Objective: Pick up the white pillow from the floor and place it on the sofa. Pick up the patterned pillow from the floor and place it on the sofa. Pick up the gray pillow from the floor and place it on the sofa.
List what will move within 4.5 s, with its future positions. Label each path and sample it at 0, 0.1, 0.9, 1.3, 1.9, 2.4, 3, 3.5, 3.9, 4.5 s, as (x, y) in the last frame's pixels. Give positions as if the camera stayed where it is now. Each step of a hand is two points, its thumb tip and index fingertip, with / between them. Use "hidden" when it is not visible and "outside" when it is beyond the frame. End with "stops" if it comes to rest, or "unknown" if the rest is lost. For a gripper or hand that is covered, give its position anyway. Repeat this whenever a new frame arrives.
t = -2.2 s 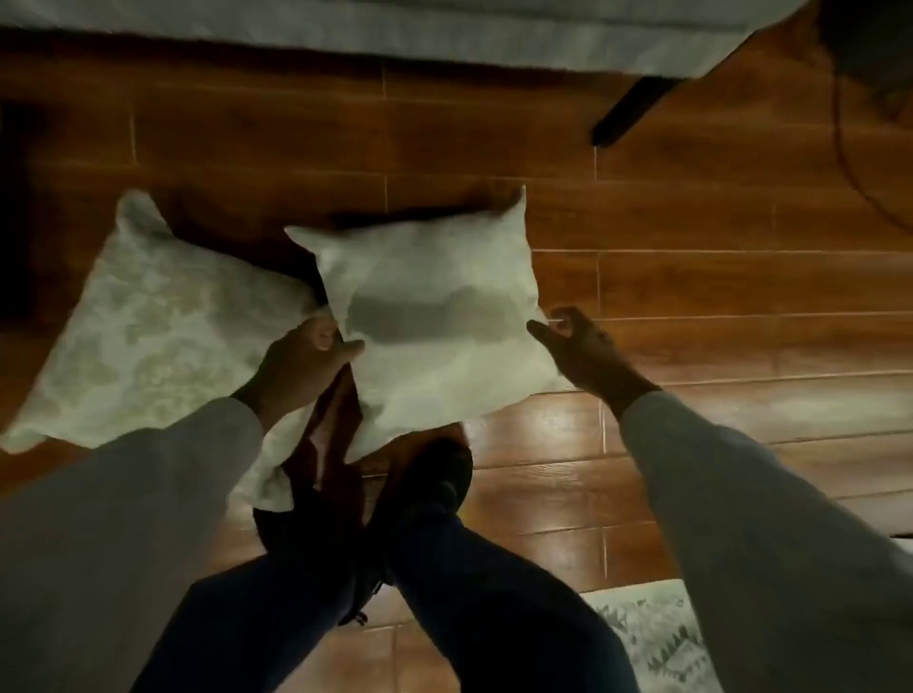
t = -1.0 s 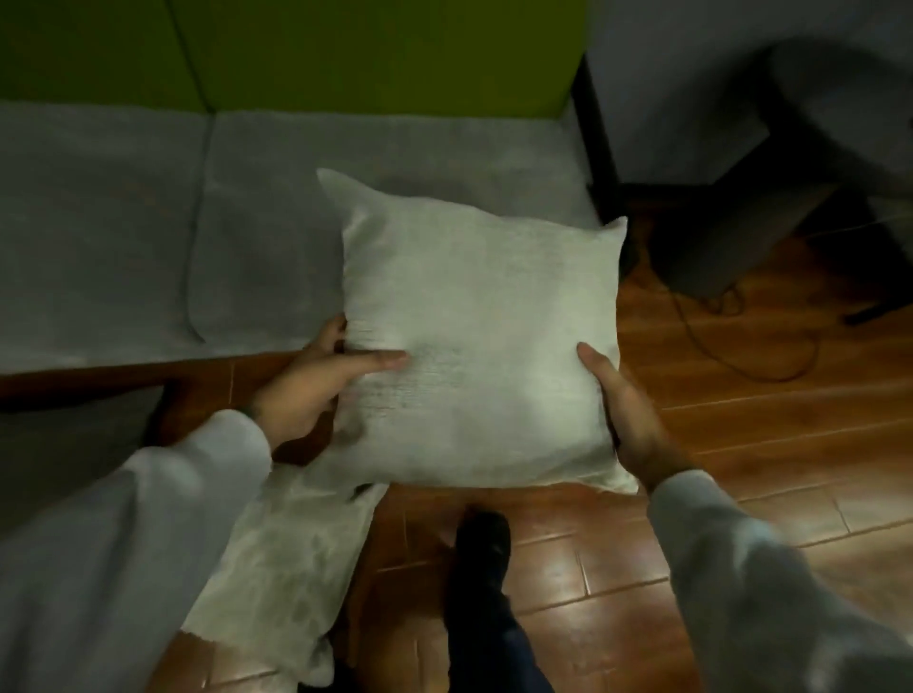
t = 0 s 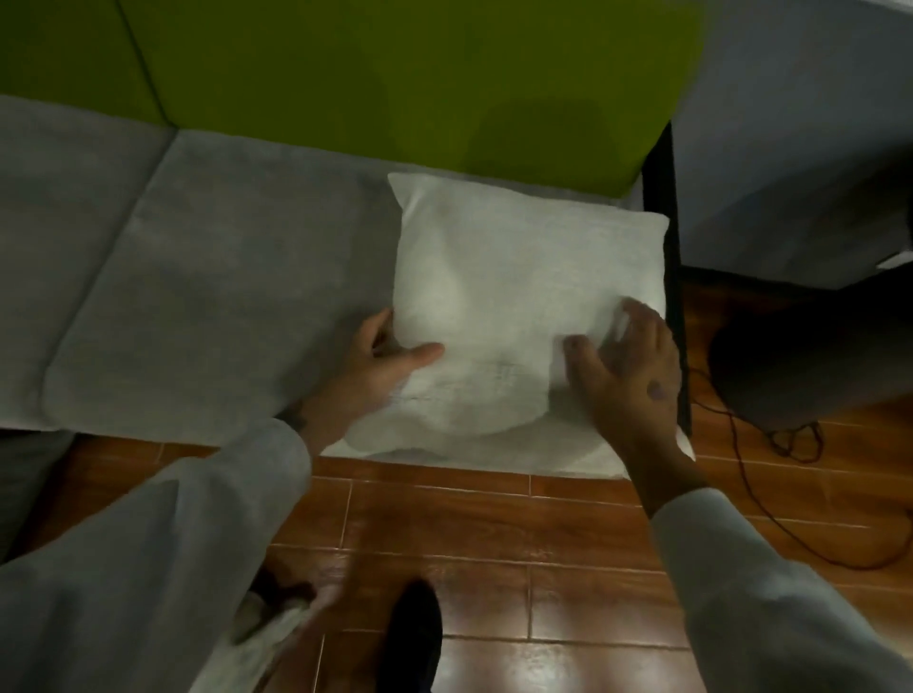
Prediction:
floral patterned pillow: (250, 646) (250, 646) (250, 646) (195, 638) outside (74, 302) (42, 187) stops
gray pillow: (21, 479) (21, 479) (21, 479) (21, 479) (21, 479) (21, 479) (21, 479) (21, 479) (21, 479) (2, 519)
left hand: (438, 350)/(405, 311) (406, 369)/(377, 333) outside outside outside outside outside outside outside outside
right hand: (567, 338)/(623, 301) (494, 353)/(526, 299) (131, 646)/(181, 590) (115, 651)/(189, 585) outside (72, 257)/(218, 250) (179, 208)/(243, 170) outside outside outside

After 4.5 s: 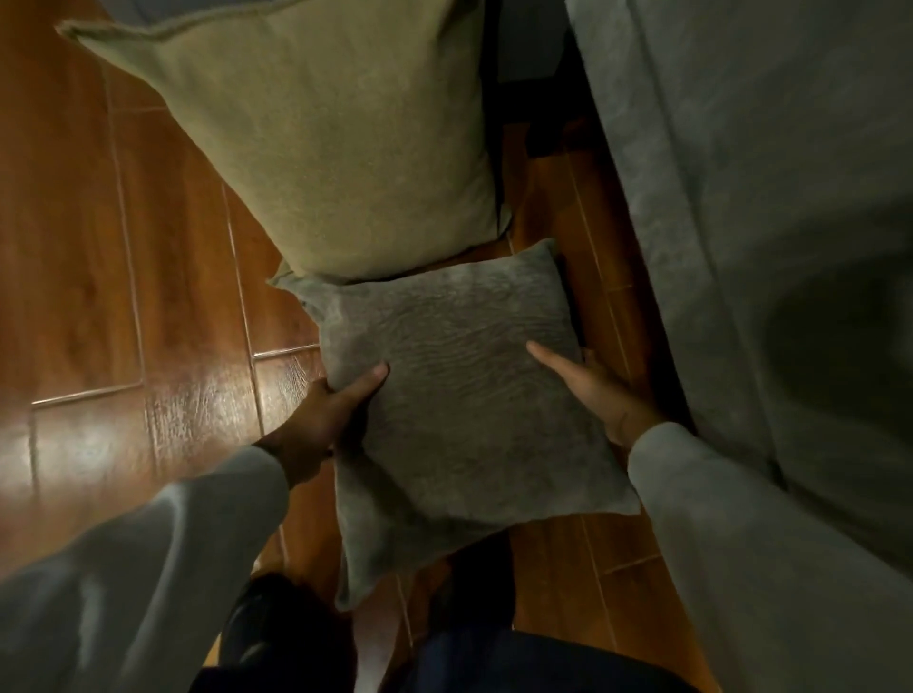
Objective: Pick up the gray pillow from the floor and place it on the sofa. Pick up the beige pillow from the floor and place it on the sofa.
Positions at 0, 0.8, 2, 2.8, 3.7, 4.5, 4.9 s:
gray pillow: (459, 400) (473, 278) hidden hidden hidden hidden hidden
beige pillow: (335, 129) (335, 129) (335, 129) (335, 129) (361, 184) hidden hidden

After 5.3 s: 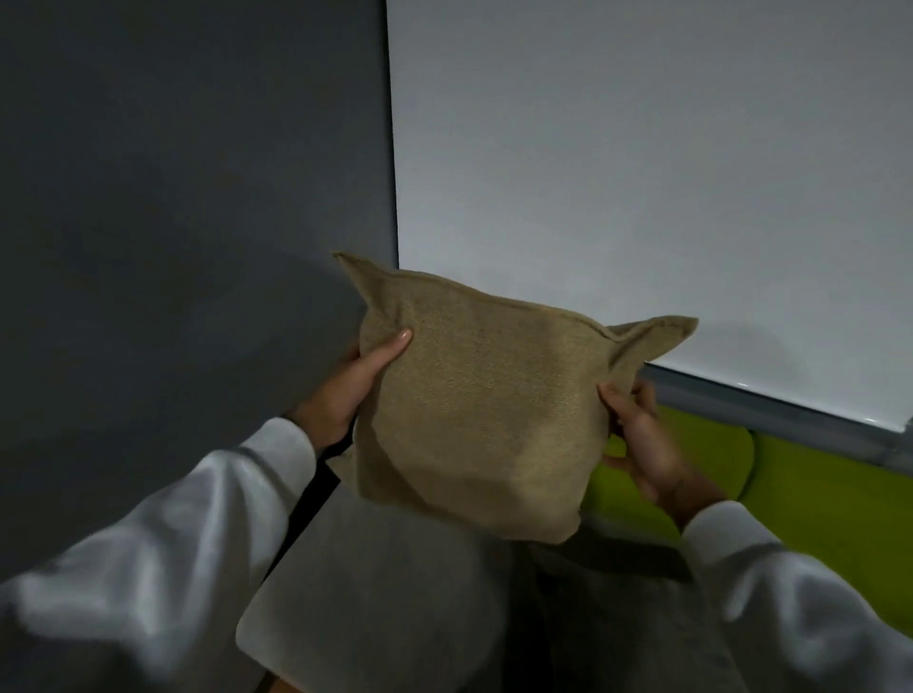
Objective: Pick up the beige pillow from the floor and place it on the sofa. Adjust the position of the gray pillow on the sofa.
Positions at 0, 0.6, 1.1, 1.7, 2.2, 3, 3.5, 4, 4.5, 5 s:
gray pillow: (628, 629) (628, 629) (628, 629) (628, 629) (628, 629) outside (652, 587) (621, 506) (615, 502) (610, 496)
beige pillow: (482, 407) (448, 428) (445, 437) (437, 434) stops
left hand: (415, 334)/(413, 330) (403, 361)/(397, 363) (388, 359)/(390, 371) (374, 347)/(374, 364) (429, 428)/(425, 444) (612, 645)/(597, 660) (622, 550)/(593, 531) (595, 477)/(566, 455) (554, 395)/(552, 399) (583, 392)/(574, 375)
right hand: (600, 379)/(605, 378) (517, 410)/(531, 413) (528, 396)/(530, 390) (539, 398)/(537, 399) (604, 476)/(600, 478) (759, 675)/(764, 692) (735, 600)/(760, 602) (695, 552)/(714, 546) (739, 464)/(740, 468) (800, 493)/(793, 505)

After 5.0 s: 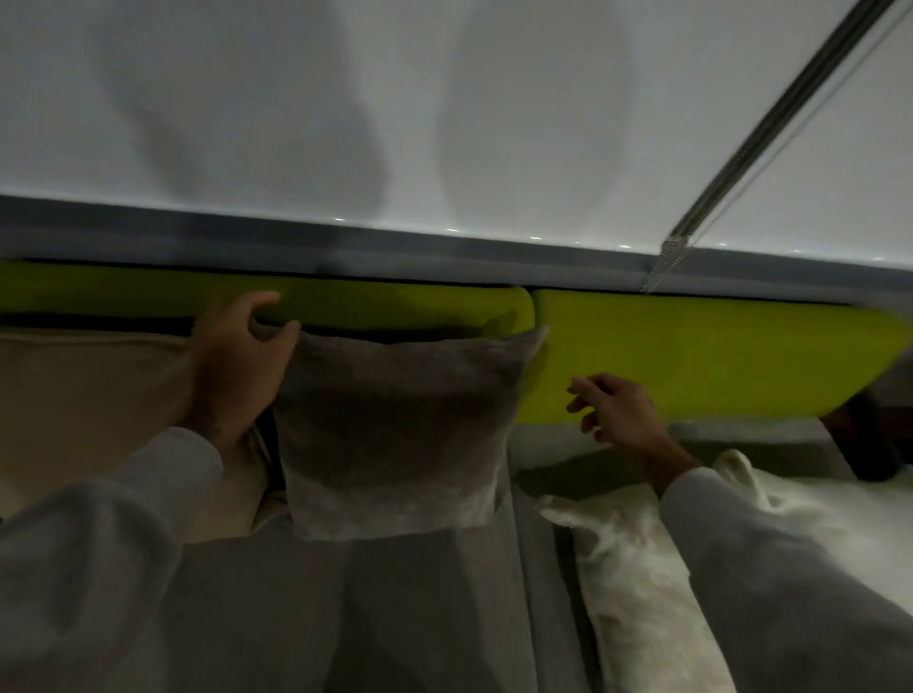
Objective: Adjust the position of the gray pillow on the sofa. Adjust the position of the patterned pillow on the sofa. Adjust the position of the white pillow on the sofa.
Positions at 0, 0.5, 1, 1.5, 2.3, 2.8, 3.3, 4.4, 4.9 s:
floral patterned pillow: (663, 593) (663, 593) (663, 593) (662, 614) (616, 425) (605, 430) (602, 427) (580, 415) (580, 415)
left hand: (293, 328)/(276, 300) (601, 555)/(589, 530) (686, 628)/(673, 625) (686, 582)/(682, 594) (690, 424)/(636, 414) (582, 352)/(573, 331) (552, 333)/(547, 331) (889, 554)/(900, 541) (905, 585)/(855, 575)
right hand: (576, 380)/(570, 397) (792, 526)/(781, 537) (820, 569)/(809, 567) (801, 552)/(777, 549) (773, 423)/(746, 400) (777, 353)/(763, 348) (769, 350)/(781, 352) outside outside

